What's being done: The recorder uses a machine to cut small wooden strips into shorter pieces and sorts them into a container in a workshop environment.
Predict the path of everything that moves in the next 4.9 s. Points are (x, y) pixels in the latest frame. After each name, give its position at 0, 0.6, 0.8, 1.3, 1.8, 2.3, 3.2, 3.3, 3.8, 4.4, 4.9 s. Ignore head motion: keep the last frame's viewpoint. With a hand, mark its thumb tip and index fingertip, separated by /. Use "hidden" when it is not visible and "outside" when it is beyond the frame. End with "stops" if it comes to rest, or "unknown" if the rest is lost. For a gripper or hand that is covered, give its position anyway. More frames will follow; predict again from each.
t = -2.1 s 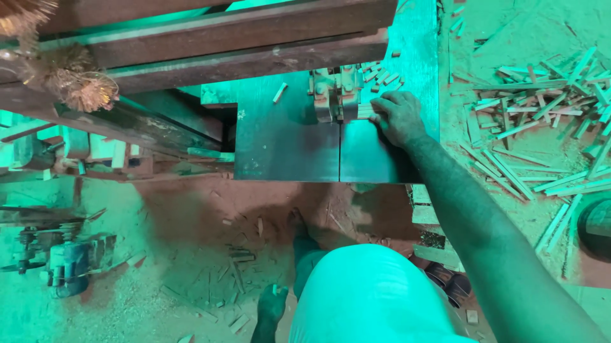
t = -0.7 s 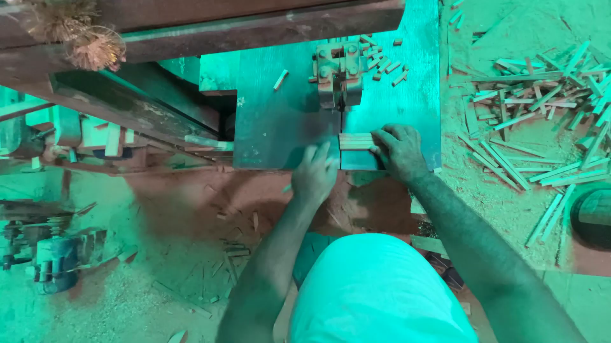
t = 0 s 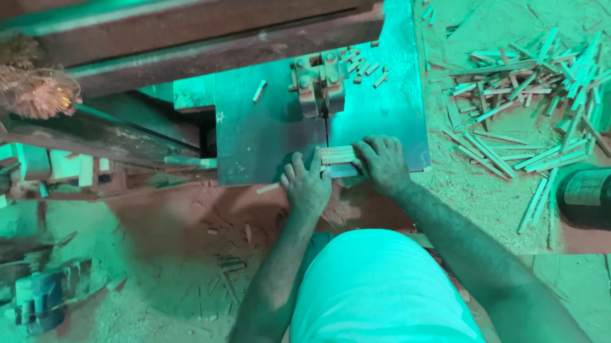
bundle of short wooden strips: (341, 154) (339, 157) (340, 158) (335, 150) (324, 127) (322, 119) (291, 131) (289, 145) (295, 148) (317, 150) (315, 139)
long thin wooden strip: (286, 183) (284, 176) (287, 174) (270, 157) (259, 148) (258, 143) (242, 151) (241, 162) (254, 157) (260, 163) (259, 154)
left hand: (329, 172)/(316, 150) (333, 185)/(317, 151) (332, 179)/(321, 148) (320, 163)/(312, 143) (306, 140)/(296, 123) (303, 129)/(295, 112) (289, 141)/(278, 129) (289, 153)/(275, 144) (300, 157)/(295, 135) (311, 162)/(303, 142) (309, 149)/(301, 132)
right hand: (355, 163)/(355, 144) (355, 166)/(356, 145) (355, 166)/(355, 147) (359, 160)/(357, 140) (352, 134)/(351, 115) (348, 122)/(349, 104) (364, 134)/(367, 117) (363, 151)/(365, 133) (340, 159)/(341, 140) (333, 162)/(344, 135) (339, 144)/(338, 132)

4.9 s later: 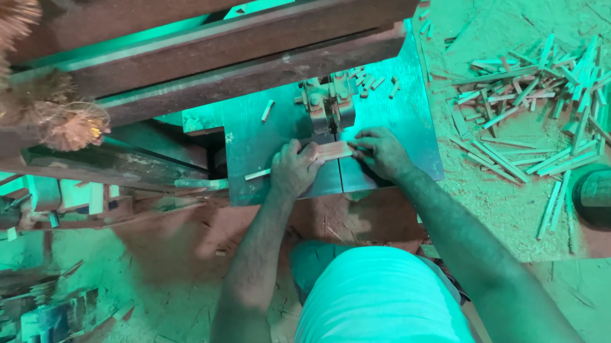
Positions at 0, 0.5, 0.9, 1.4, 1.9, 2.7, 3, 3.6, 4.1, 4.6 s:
bundle of short wooden strips: (329, 152) (329, 137) (325, 136) (325, 133) (323, 130) hidden hidden (311, 164) (298, 175) (353, 166)
long thin wooden strip: (273, 171) (268, 159) (267, 158) (266, 154) (265, 150) (262, 146) (258, 151) (262, 195) (259, 196) (311, 210)
left hand: (323, 162)/(315, 145) (316, 149)/(309, 131) (314, 144)/(308, 131) (313, 140)/(306, 126) (312, 138)/(305, 124) (307, 132)/(301, 118) (304, 135)/(297, 120) (309, 176)/(293, 153) (297, 180)/(288, 169) (316, 177)/(318, 178)
right hand: (354, 156)/(352, 144) (346, 143)/(358, 124) (345, 139)/(356, 119) (344, 135)/(350, 120) (344, 132)/(345, 116) (348, 124)/(344, 108) (353, 119)/(355, 108) (325, 174)/(318, 153) (311, 180)/(312, 166) (352, 172)/(347, 161)

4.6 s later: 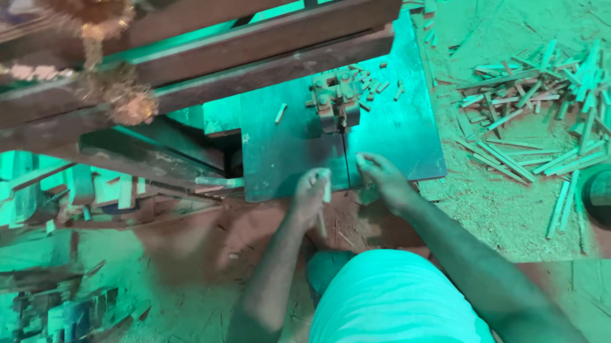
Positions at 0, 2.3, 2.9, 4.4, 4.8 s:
bundle of short wooden strips: (364, 162) outside hidden hidden hidden
long thin wooden strip: (324, 205) hidden (349, 174) (340, 124) (338, 120)
left hand: (328, 173)/(330, 174) (604, 108)/outside (376, 171)/(381, 155) (320, 132)/(316, 129) (318, 129)/(314, 125)
right hand: (363, 167)/(358, 157) outside (407, 186)/(403, 170) (370, 121)/(371, 115) (367, 115)/(370, 111)

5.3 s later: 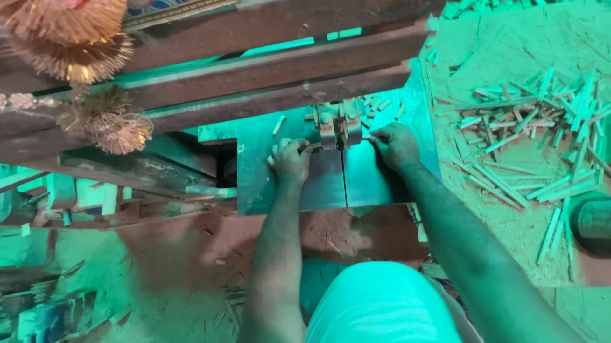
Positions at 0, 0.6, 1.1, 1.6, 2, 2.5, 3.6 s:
long thin wooden strip: (336, 142) (325, 180) (330, 181) (333, 163) (334, 154) (333, 148) (337, 141)
left hand: (310, 152)/(306, 147) (321, 185)/(314, 178) (322, 186)/(319, 184) (324, 167)/(323, 165) (324, 162)/(322, 155) (323, 153)/(319, 146) (321, 152)/(316, 145)
right hand: (369, 142)/(374, 138) (371, 185)/(371, 163) (359, 182)/(356, 169) (354, 165)/(357, 162) (353, 155)/(358, 151) (354, 149)/(360, 145) (358, 141)/(361, 138)

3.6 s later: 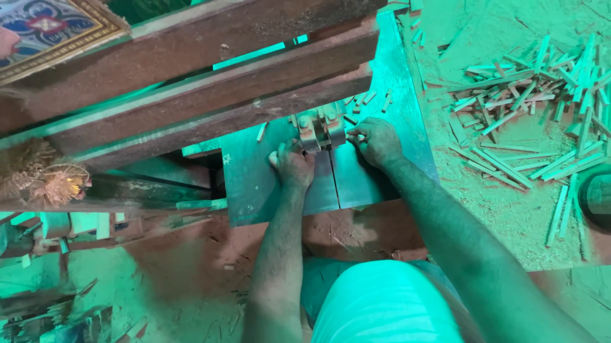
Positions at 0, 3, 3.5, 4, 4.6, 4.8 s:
small bunch of long wooden strips: (502, 166) (502, 158) (497, 155) (497, 153) (414, 159) (356, 170)
right hand: (349, 139)/(352, 135) (498, 170)/(503, 166) (496, 170)/(500, 162) (494, 169)/(499, 161) (432, 176)/(428, 158) (381, 176)/(371, 160)

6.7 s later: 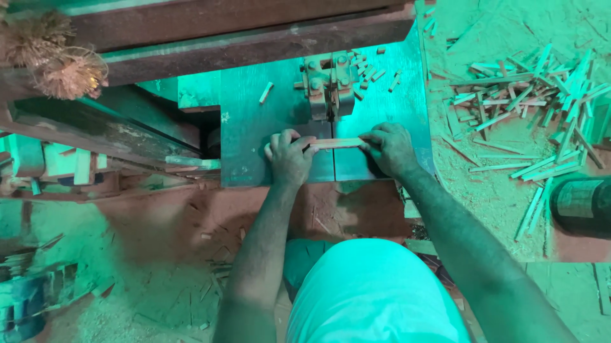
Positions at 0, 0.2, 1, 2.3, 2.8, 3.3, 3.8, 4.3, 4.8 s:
small bunch of long wooden strips: (336, 144) (333, 132) (335, 124) (308, 167) (296, 179) (337, 166) (329, 155) (327, 136) (325, 128)
left hand: (317, 150)/(313, 140) (314, 141)/(310, 131) (311, 132)/(309, 125) (306, 170)/(306, 152) (299, 178)/(292, 162) (331, 170)/(327, 165) (318, 157)/(316, 152) (315, 142)/(313, 134) (312, 136)/(310, 127)
right hand: (361, 146)/(363, 138) (359, 136)/(360, 129) (360, 124)/(360, 117) (374, 165)/(379, 147) (359, 169)/(372, 150) (354, 171)/(366, 152) (351, 158)/(352, 152) (350, 140)/(356, 133) (384, 187)/(386, 176)

